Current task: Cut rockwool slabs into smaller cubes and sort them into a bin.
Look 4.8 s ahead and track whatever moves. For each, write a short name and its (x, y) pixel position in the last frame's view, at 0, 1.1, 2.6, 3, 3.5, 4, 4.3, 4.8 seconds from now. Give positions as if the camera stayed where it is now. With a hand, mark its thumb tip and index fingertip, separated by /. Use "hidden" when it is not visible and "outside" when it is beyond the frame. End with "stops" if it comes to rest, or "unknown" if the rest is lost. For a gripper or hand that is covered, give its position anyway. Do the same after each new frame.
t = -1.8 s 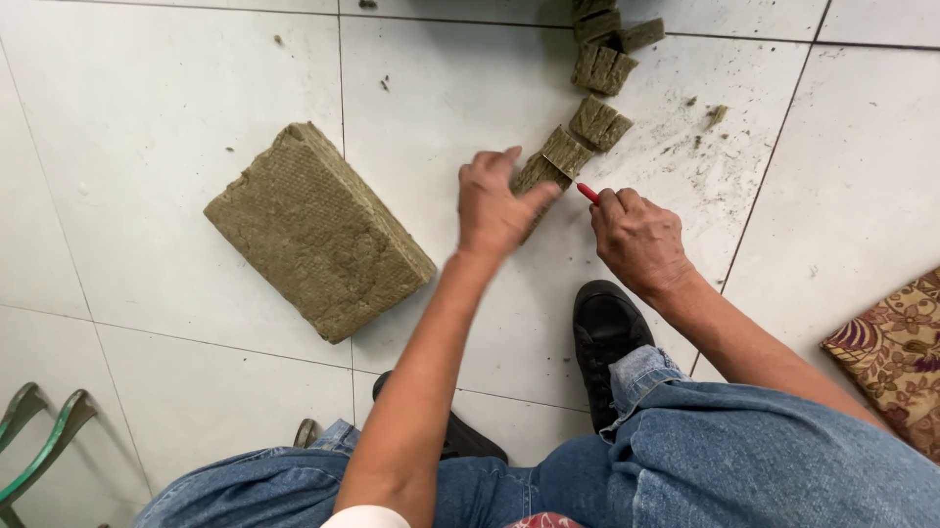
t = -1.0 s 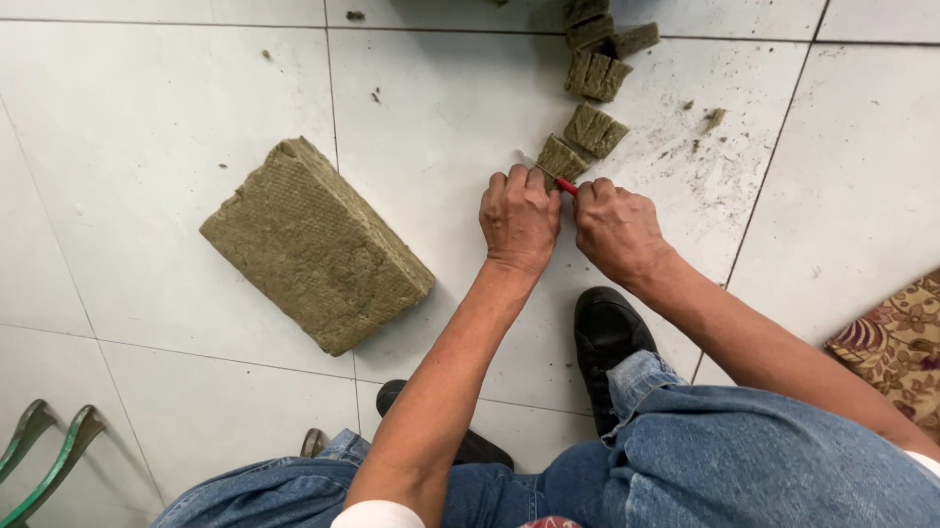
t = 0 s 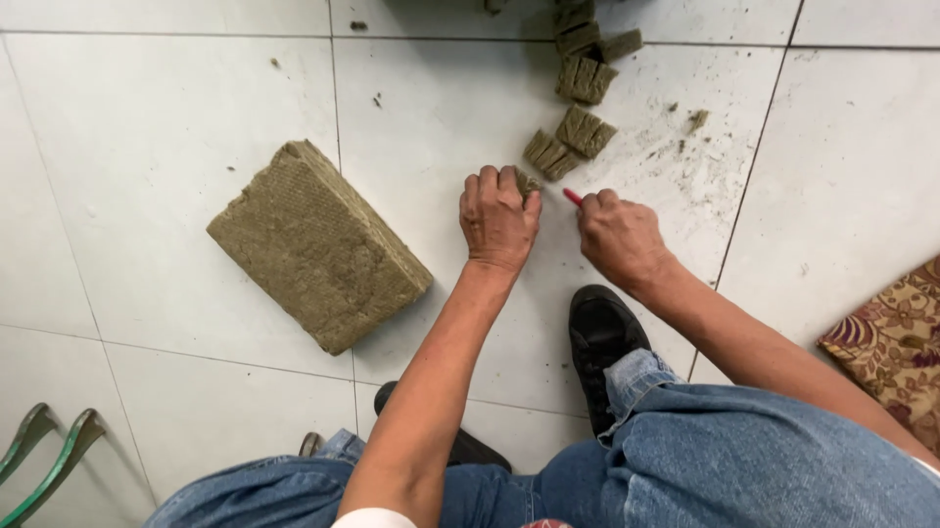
red-handled knife: (573, 197) (551, 207) (578, 206) (544, 229) (516, 227) (527, 218) (522, 211) (549, 233)
rockwool strip: (523, 188) (519, 190) (515, 189) (502, 201) stops
scored rockwool chunk: hidden (536, 169) (539, 150) (557, 128) stops
scored rockwool chunk: (551, 154) (575, 131) (577, 137) (598, 119) stops
left hand: (538, 196)/(511, 168) (539, 211)/(507, 179) (531, 204)/(492, 176) (519, 237)/(470, 182) (515, 220)/(485, 193) (519, 220)/(493, 194) (518, 218)/(500, 204) (513, 210)/(492, 200)
right hand: (592, 216)/(599, 214) (562, 222)/(577, 222) (592, 226)/(604, 235) (560, 238)/(569, 234) (534, 241)/(546, 237) (541, 235)/(555, 236) (536, 228)/(553, 232) (567, 245)/(573, 241)

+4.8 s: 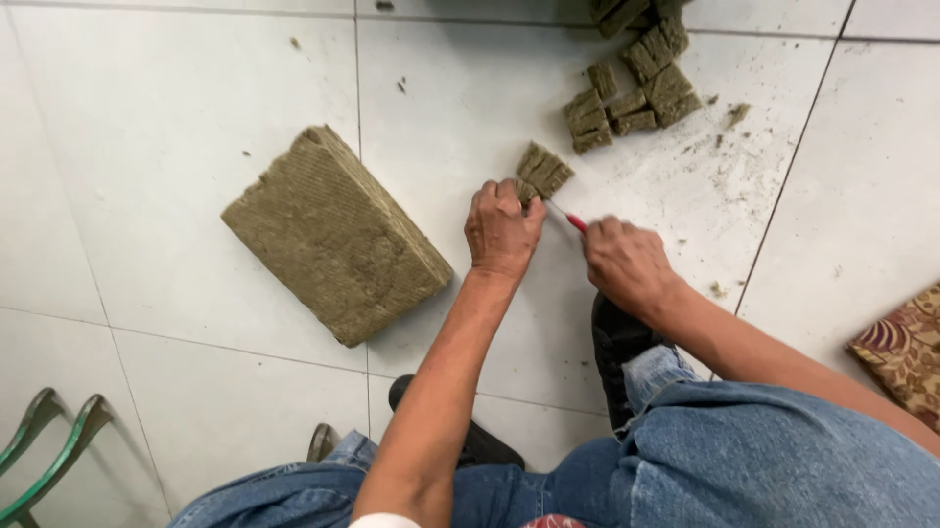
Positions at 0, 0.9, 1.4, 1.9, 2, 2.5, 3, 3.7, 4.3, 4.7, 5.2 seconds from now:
red-handled knife: (576, 223) (796, 217) (850, 172) (929, 244) stops
scored rockwool chunk: (545, 169) (545, 169) (545, 169) (543, 166) (562, 167) (657, 60) hidden hidden hidden hidden hidden
scored rockwool chunk: (587, 120) (587, 120) (587, 120) (587, 120) (587, 120) (587, 120) (587, 120) (587, 120) (574, 160) (578, 140) (624, 19)
scored rockwool chunk: (671, 95) (671, 95) (671, 95) (671, 95) (671, 95) (671, 95) (671, 95) (671, 95) (669, 90) (682, 98) outside
left hand: (535, 199)/(513, 187) outside unknown
right hand: (589, 236)/(596, 233) (774, 233)/(774, 221) (805, 198)/(817, 183) (606, 166)/(611, 129) (576, 177)/(585, 141) (761, 42)/(684, 54) outside (675, 105)/(705, 48) (659, 124)/(671, 69) (672, 103)/(675, 64) outside

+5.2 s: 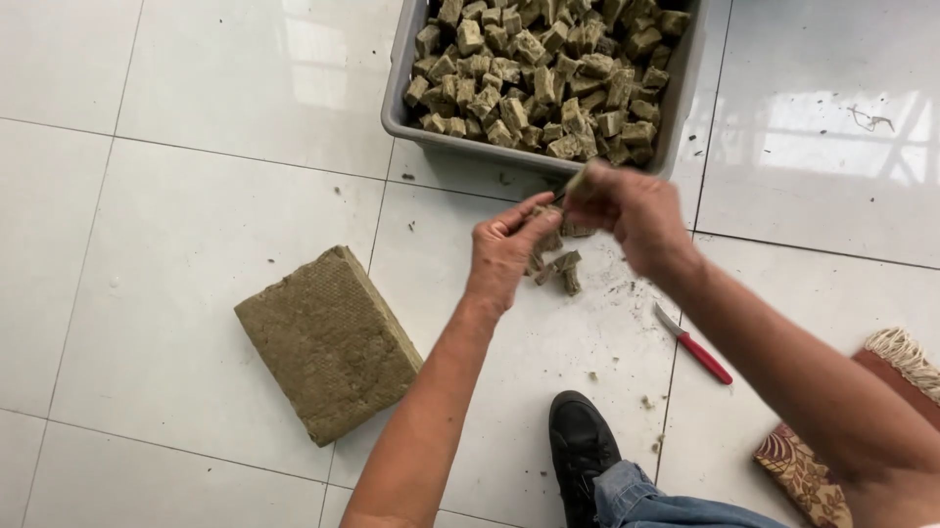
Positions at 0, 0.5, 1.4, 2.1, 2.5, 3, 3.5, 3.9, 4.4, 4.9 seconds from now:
scored rockwool chunk: (542, 235) (503, 243) (525, 199) hidden hidden hidden hidden hidden hidden hidden
scored rockwool chunk: (561, 271) (561, 271) (561, 271) (561, 271) (538, 280) (549, 256) hidden hidden hidden hidden
scored rockwool chunk: (583, 186) (539, 185) hidden hidden hidden hidden hidden hidden hidden hidden
scored rockwool chunk: (561, 237) (561, 237) (561, 237) (561, 237) (561, 237) (561, 237) (561, 237) (545, 250) (505, 277) (488, 278)
left hand: (551, 215)/(548, 196) (507, 193)/(524, 185) (514, 189)/(513, 172) (445, 88)/(447, 86) (532, 296)/(521, 267) (499, 239)/(499, 231) (512, 261)/(503, 245) (530, 265)/(526, 245) (502, 280)/(509, 264) (484, 268)/(499, 242)
right hand: (593, 169)/(580, 185) (555, 172)/(541, 172) (539, 191)/(530, 186) (560, 167)/(563, 160) (546, 296)/(559, 257) (554, 262)/(542, 239) (580, 150)/(585, 165) (544, 255)/(556, 242) (529, 280)/(519, 258) (528, 247)/(516, 219)

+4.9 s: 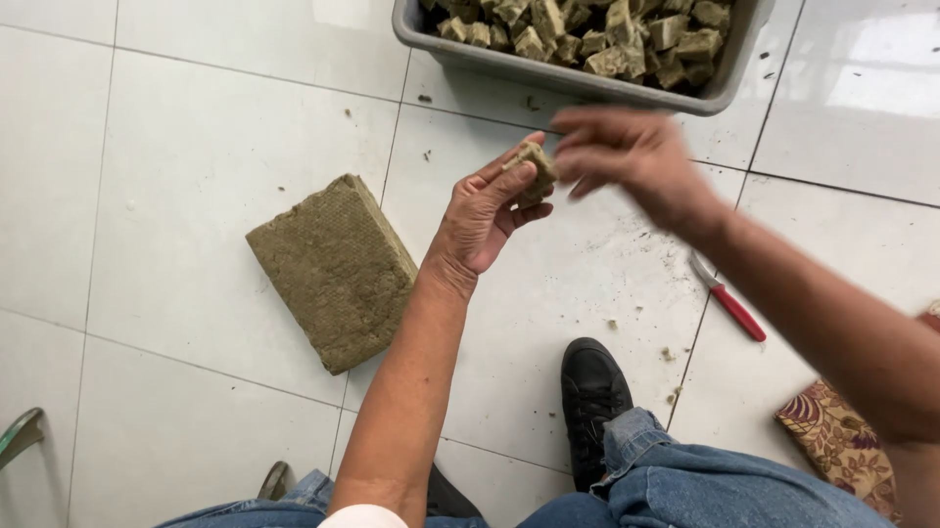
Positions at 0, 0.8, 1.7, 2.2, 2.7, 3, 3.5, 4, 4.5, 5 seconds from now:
large rockwool slab: (333, 273) (333, 273) (333, 273) (333, 273) (333, 273) (318, 278) (363, 259) (404, 229) (381, 195) (321, 175)
red-handled knife: (727, 299) (727, 299) (727, 299) (727, 299) (727, 299) (727, 299) (727, 299) (727, 299) (683, 293) (687, 286)
split rockwool chunk: (601, 103) (601, 103) (567, 170) outside hidden hidden hidden hidden hidden hidden
small rockwool piece: (634, 110) (634, 110) (588, 182) (595, 18) hidden hidden hidden hidden hidden hidden
left hand: (522, 167)/(539, 141) outside (551, 176)/(560, 163) outside (315, 282)/(261, 276) (325, 304)/(256, 319) (351, 301)/(315, 304) (370, 274)/(357, 266) (335, 233)/(342, 233) (329, 191)/(337, 208)
right hand: (579, 143)/(567, 108) (645, 146)/(641, 142) (595, 165)/(571, 164) (596, 19)/(594, 19) outside outside outside outside (687, 299)/(710, 275) (689, 296)/(699, 299)

